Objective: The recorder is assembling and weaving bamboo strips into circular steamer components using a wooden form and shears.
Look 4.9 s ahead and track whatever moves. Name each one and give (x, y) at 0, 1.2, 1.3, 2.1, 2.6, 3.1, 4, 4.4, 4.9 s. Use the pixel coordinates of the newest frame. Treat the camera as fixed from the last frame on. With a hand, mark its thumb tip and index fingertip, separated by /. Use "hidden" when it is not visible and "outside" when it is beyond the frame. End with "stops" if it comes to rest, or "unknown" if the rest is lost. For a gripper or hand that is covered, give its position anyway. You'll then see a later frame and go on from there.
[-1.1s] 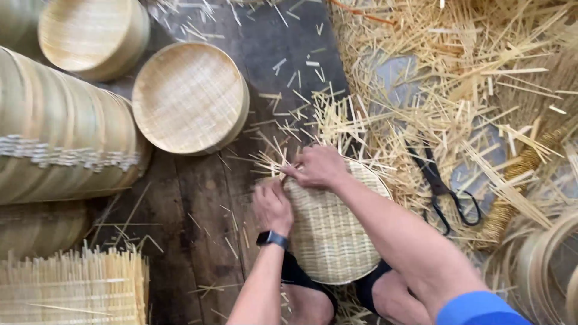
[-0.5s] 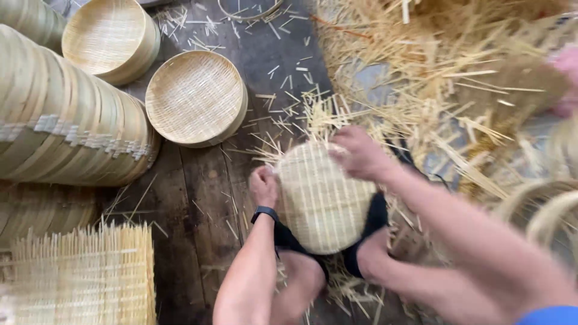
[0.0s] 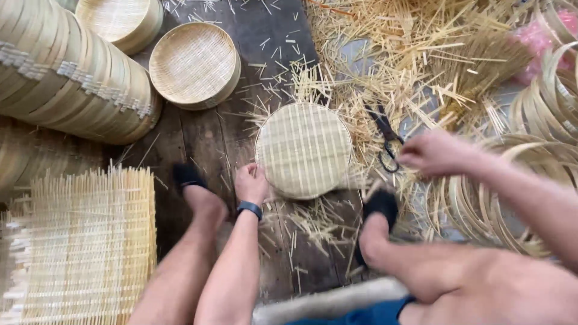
round woven bamboo steamer piece: (303, 150) (299, 186) (297, 188) (307, 178) (296, 177) (297, 173) (294, 174) (297, 175) (299, 176)
dark round wooden form with two handles: hidden (298, 184) (295, 187) (307, 176) (296, 176) (296, 171) (294, 172) (297, 173) (299, 174)
large black metal shears: (387, 133) (387, 133) (387, 133) (387, 133) (373, 147) (393, 169) (345, 157) (340, 147) (344, 144)
left hand: (262, 169)/(255, 169) (241, 189)/(247, 196) (238, 179)/(239, 183) (298, 185)/(280, 159) (324, 176)/(288, 156) (319, 178)/(298, 151) (317, 181)/(297, 151) (318, 185)/(299, 153) (314, 193)/(308, 156)
right hand: (397, 162)/(402, 156) (355, 173)/(351, 180) (357, 169)/(351, 174) (312, 174)/(304, 148) (373, 172)/(390, 158) (387, 190)/(388, 193) (353, 181)/(371, 171) (354, 162)/(366, 155) (355, 155)/(366, 151)

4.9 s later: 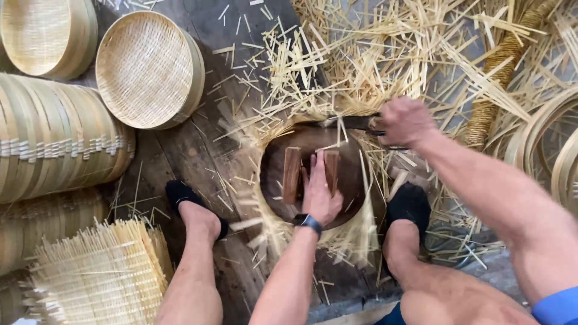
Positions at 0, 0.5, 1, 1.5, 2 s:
round woven bamboo steamer piece: (313, 176) (310, 178) (313, 177) (302, 170) (302, 165)
dark round wooden form with two handles: (312, 174) (310, 176) (313, 175) (303, 168) (302, 163)
large black metal shears: (363, 123) (366, 120) (372, 119) (382, 121) (381, 117)
left hand: (335, 191)/(319, 151) (325, 197)/(330, 163) (315, 205)/(335, 179) (321, 192)/(298, 164) (335, 168)/(288, 146)
right hand: (383, 125)/(399, 115) (393, 118)/(399, 120) (390, 118)/(399, 118) (402, 127)/(412, 121) (396, 127)/(396, 114)

